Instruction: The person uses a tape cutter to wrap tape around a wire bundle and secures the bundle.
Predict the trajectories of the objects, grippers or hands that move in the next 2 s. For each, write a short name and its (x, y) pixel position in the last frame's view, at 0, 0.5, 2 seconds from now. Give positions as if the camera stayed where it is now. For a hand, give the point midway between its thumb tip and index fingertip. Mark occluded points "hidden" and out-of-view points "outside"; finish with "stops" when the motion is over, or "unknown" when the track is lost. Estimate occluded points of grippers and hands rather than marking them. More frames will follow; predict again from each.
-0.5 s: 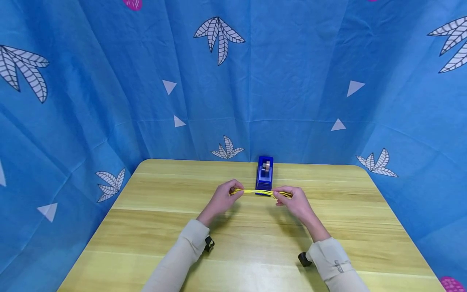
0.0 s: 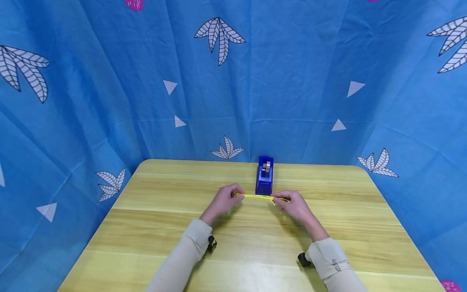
yellow wire bundle: (260, 196) (259, 199) (258, 206)

